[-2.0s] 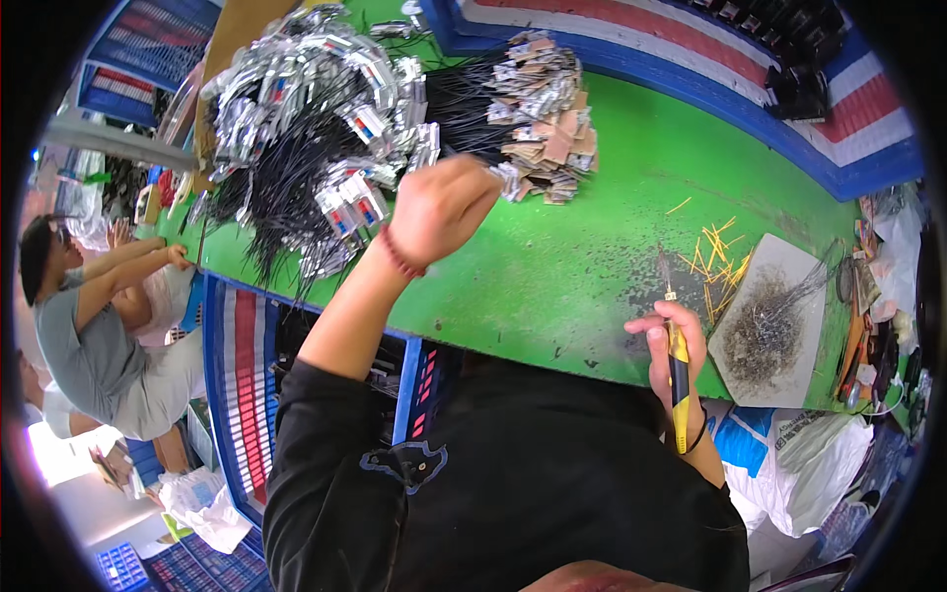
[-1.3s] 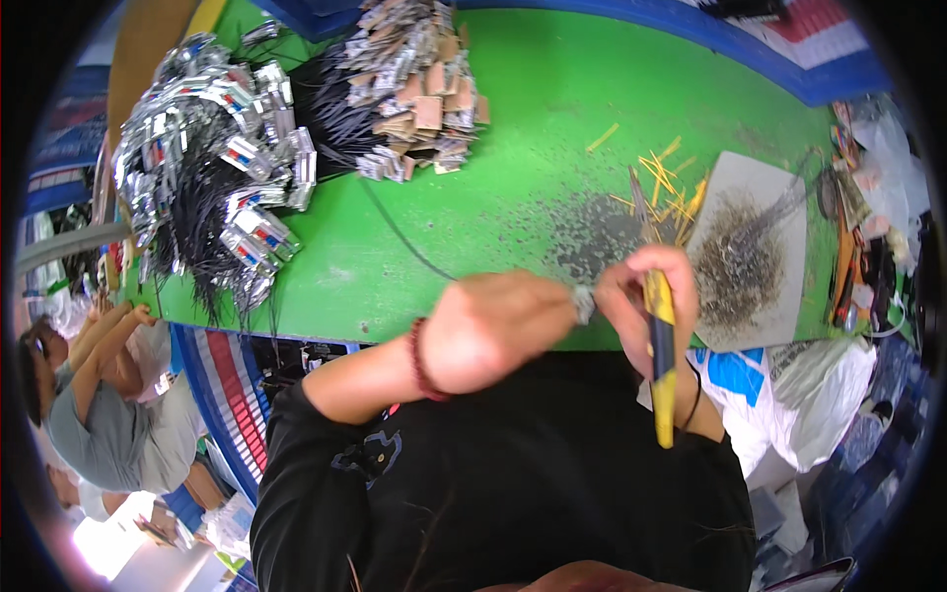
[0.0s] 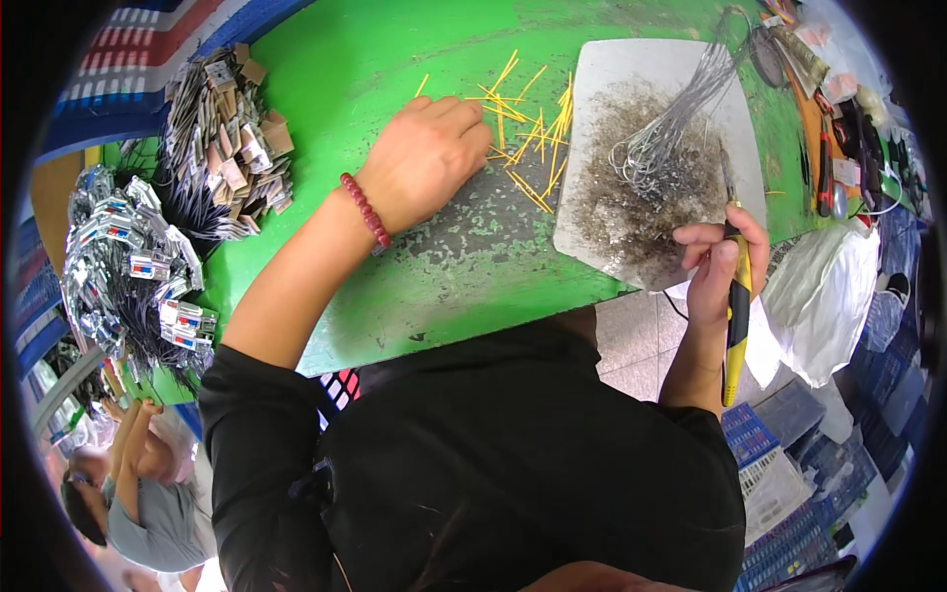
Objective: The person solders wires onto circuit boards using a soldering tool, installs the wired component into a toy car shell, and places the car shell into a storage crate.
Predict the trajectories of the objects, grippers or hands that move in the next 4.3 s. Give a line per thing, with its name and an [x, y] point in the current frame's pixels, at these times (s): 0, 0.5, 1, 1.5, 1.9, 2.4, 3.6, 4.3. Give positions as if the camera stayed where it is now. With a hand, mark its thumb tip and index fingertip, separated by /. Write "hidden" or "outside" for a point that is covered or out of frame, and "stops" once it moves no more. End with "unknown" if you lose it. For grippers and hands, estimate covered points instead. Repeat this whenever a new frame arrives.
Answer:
yellow and black soldering iron: [737, 281] [757, 261] [755, 246] [648, 290] [523, 279] [511, 282] stops
small circuit board with black wire: hidden [374, 211] [383, 228] [392, 243] stops
pair of short yellow wires: hidden [422, 181] [414, 249] [372, 264] [369, 266] [372, 262] hidden hidden
left hand: [481, 161]/[473, 156] [409, 196]/[410, 174] [399, 253]/[399, 248] [376, 274]/[369, 276] [380, 264]/[374, 270] [381, 263]/[374, 270] [391, 261]/[383, 265] [396, 261]/[387, 261]
right hand: [729, 245]/[728, 204] [734, 215]/[738, 205] [731, 204]/[735, 192] [603, 281]/[630, 243] [483, 280]/[501, 254] [465, 282]/[483, 254] [468, 266]/[464, 228] [465, 284]/[478, 260]

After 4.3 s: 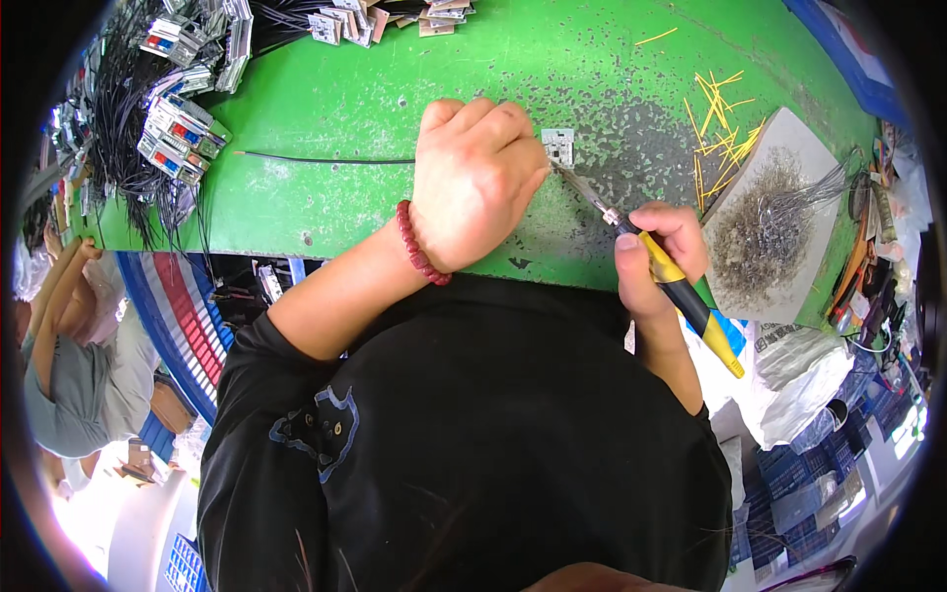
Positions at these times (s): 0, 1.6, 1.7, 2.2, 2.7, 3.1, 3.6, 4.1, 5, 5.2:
yellow and black soldering iron: [661, 262] [894, 416] [892, 414] hidden [760, 167] [708, 161] [621, 212] [651, 208] [662, 226] [655, 219]
chrome toy car part with black wires: hidden [538, 19] [558, 20] outside outside [310, 11] [257, 121] [268, 123] stops

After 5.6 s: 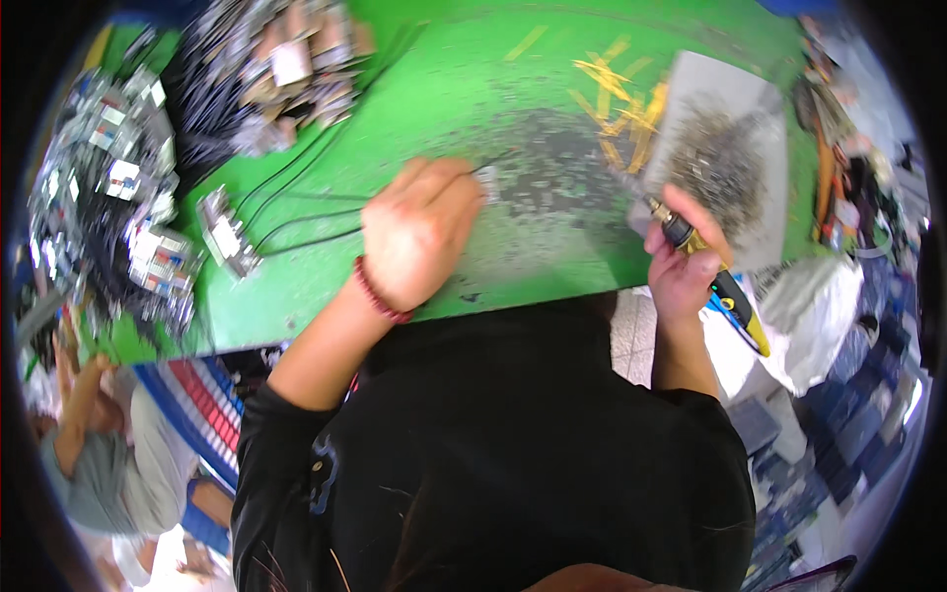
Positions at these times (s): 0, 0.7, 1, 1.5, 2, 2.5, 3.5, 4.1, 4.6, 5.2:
yellow and black soldering iron: [701, 259] [788, 263] [788, 263] [770, 276] [634, 245] [624, 244] stops
right hand: [711, 254]/[663, 189] [779, 219]/[779, 218] [778, 219]/[780, 219] [758, 242]/[759, 241] [587, 228]/[603, 212] [575, 228]/[593, 210] [586, 231]/[602, 212] [574, 230]/[593, 212] [583, 230]/[599, 210] [578, 221]/[593, 207]

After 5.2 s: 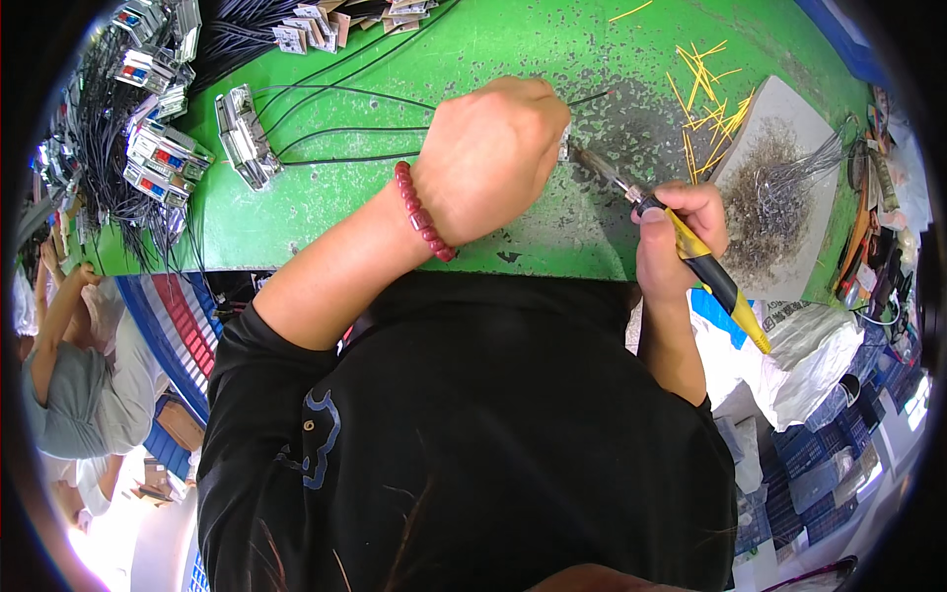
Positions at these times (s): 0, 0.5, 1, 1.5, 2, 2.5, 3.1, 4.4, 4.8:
yellow and black soldering iron: [687, 241] [696, 248] [676, 150] [639, 187] [649, 199] [635, 176] [708, 256] [689, 245] [688, 243]
right hand: [645, 206]/[662, 198] [664, 219]/[686, 201] [619, 99]/[640, 61] [588, 134]/[616, 103] [593, 149]/[621, 118] [582, 140]/[604, 102] [688, 227]/[677, 181] [649, 216]/[668, 199] [647, 212]/[665, 196]

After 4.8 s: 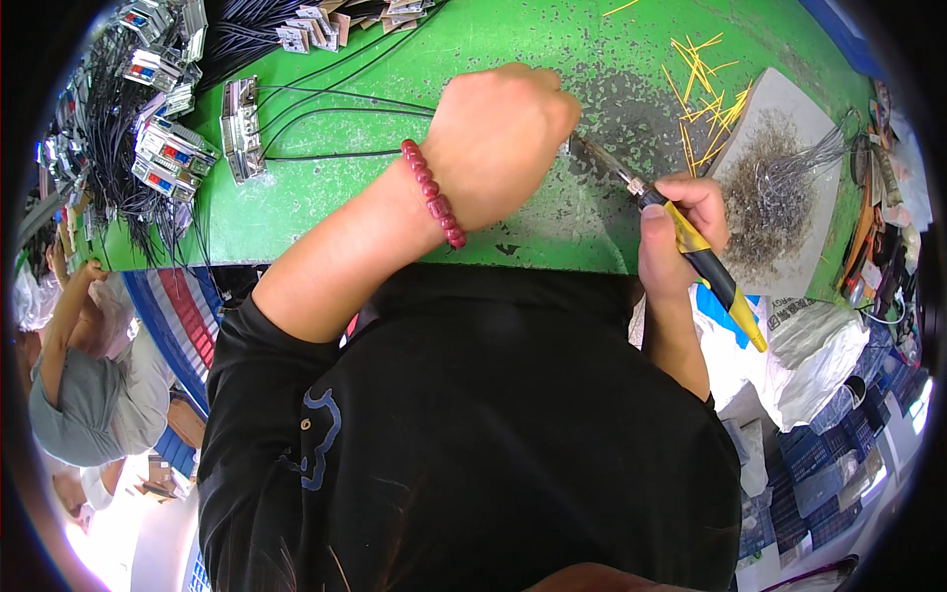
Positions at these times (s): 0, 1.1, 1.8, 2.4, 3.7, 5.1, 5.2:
yellow and black soldering iron: [687, 235] [689, 234] [688, 230] [699, 226] [655, 144] [646, 161] [659, 162]
left hand: [551, 125]/[540, 124] [551, 120]/[536, 119] outside [520, 76]/[516, 45] [530, 142]/[540, 127] stops
right hand: [644, 204]/[663, 189] [654, 206]/[674, 185] [645, 196]/[679, 174] [673, 174]/[676, 136] [575, 94]/[591, 50] [566, 136]/[590, 86] [583, 133]/[602, 86]

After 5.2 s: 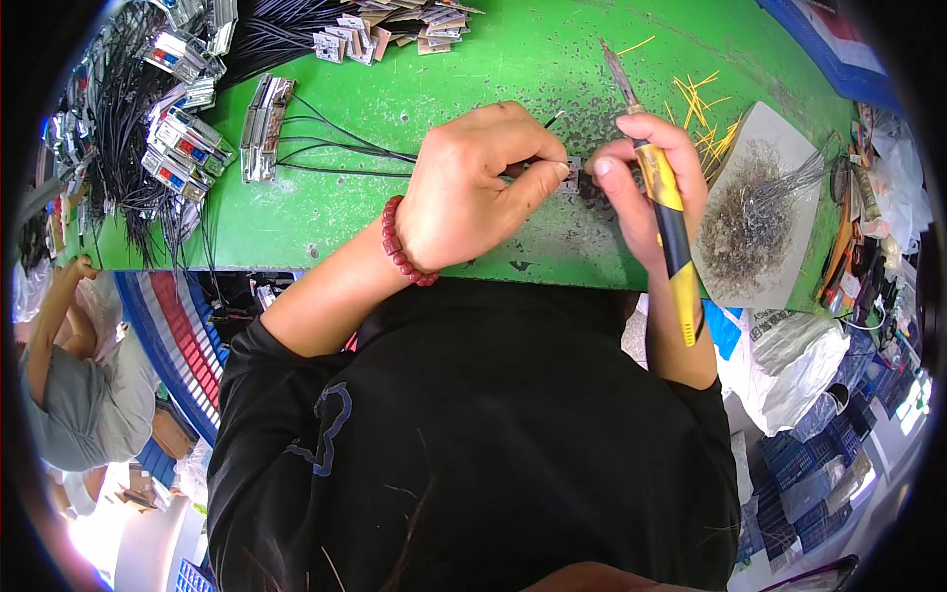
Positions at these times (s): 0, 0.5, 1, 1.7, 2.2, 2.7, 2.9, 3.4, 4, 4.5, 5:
yellow and black soldering iron: [661, 189] [618, 215] [712, 261] [770, 339] [759, 350] [754, 343] [711, 308] [679, 275] stops
small circuit board with black wire: [568, 178] [581, 181] [588, 173] stops
pair of short yellow wires: hidden [545, 131] [554, 111] [554, 111] [554, 111] [554, 111] [554, 111] [554, 111] [554, 111] [554, 111] hidden
right hand: [595, 162]/[616, 121] [579, 198]/[586, 160] [682, 228]/[700, 180] [767, 308]/[772, 304] [748, 326]/[758, 322] [748, 326]/[752, 315] [684, 290]/[700, 272] [642, 250]/[664, 238] stops

